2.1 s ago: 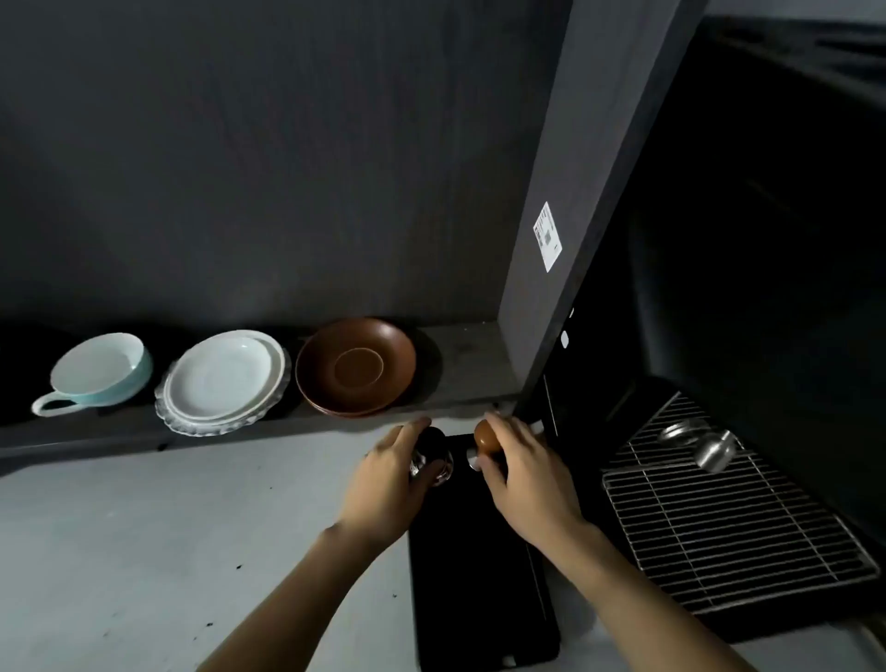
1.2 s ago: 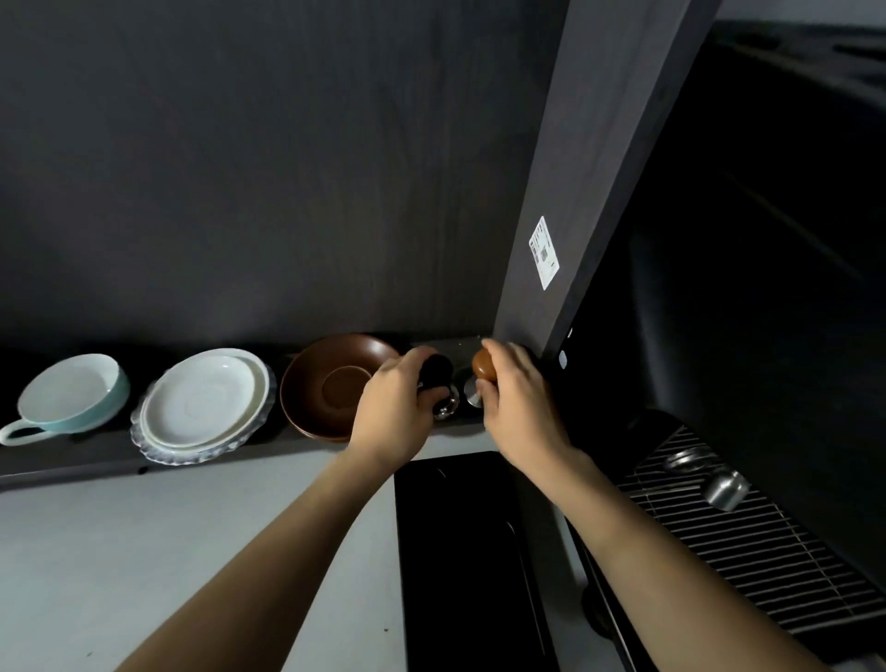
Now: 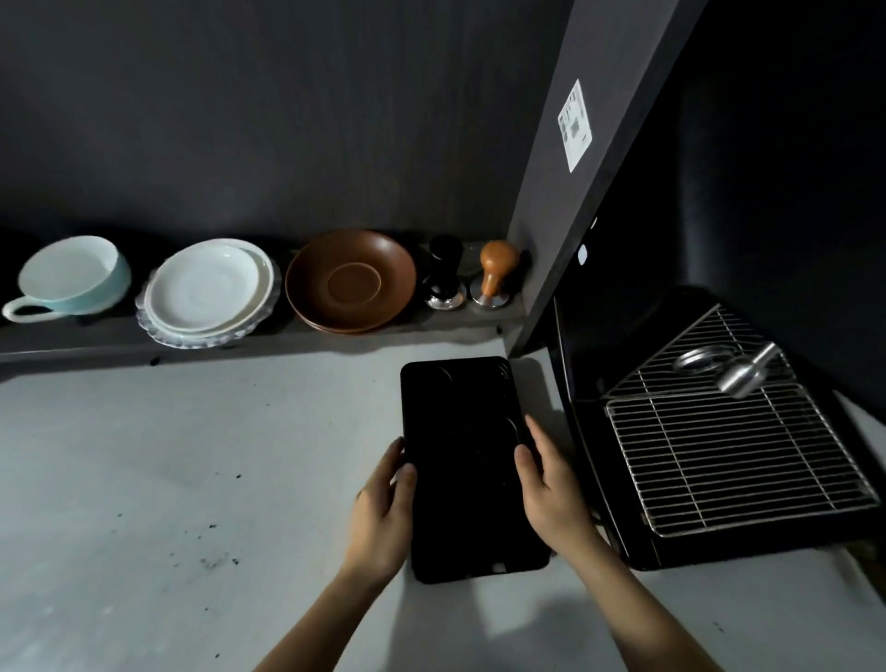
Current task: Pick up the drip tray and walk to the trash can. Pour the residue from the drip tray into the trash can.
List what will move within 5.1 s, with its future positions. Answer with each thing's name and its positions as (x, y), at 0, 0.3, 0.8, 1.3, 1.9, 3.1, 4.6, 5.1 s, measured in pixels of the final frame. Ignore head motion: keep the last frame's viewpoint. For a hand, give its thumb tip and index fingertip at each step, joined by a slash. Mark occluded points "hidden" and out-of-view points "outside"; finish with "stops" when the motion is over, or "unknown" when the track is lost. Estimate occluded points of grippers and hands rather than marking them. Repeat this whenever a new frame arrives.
black plastic drip tray: (469, 466) (467, 464) (432, 503) outside outside outside outside outside
left hand: (406, 466)/(403, 438) (403, 462)/(401, 435) (355, 515)/(367, 470) outside outside outside outside outside
right hand: (517, 450)/(525, 420) (516, 452)/(522, 431) (482, 474)/(477, 433) (331, 591)/(291, 570) outside outside outside outside

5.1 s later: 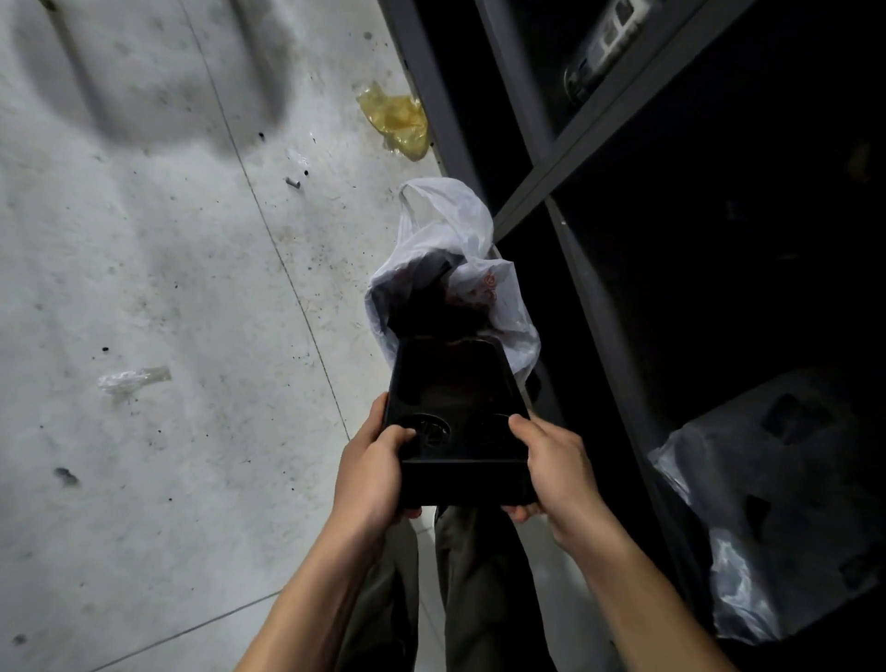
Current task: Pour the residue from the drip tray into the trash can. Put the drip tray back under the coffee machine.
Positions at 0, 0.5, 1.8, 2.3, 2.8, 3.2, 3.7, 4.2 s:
black plastic drip tray: (455, 418) (458, 426) (437, 399) hidden hidden hidden hidden hidden
left hand: (408, 434)/(426, 395) (412, 436)/(433, 403) (348, 524)/(313, 398) unknown
right hand: (506, 418)/(486, 433) (508, 421)/(492, 439) (526, 497)/(537, 418) unknown

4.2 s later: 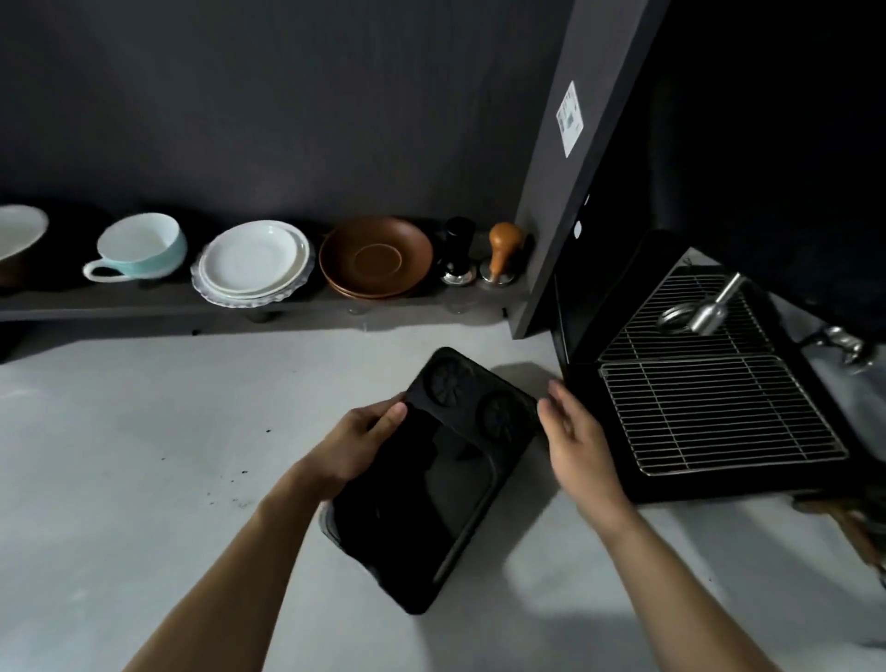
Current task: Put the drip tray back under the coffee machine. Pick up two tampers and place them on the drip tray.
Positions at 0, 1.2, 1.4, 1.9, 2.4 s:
black-handled tamper: (458, 252) (458, 252) (458, 252) (460, 251) (451, 295)
wooden-handled tamper: (501, 252) (501, 252) (501, 252) (498, 251) (520, 300)
black plastic drip tray: (432, 475) (490, 437) stops
left hand: (404, 407)/(425, 405) (436, 375)/(435, 396) (440, 275)/(428, 256) (467, 254)/(463, 221) (458, 303)/(460, 268)
right hand: (535, 403)/(543, 382) (518, 377)/(535, 349) (514, 286)/(523, 254) (494, 255)/(499, 219) (512, 309)/(515, 268)

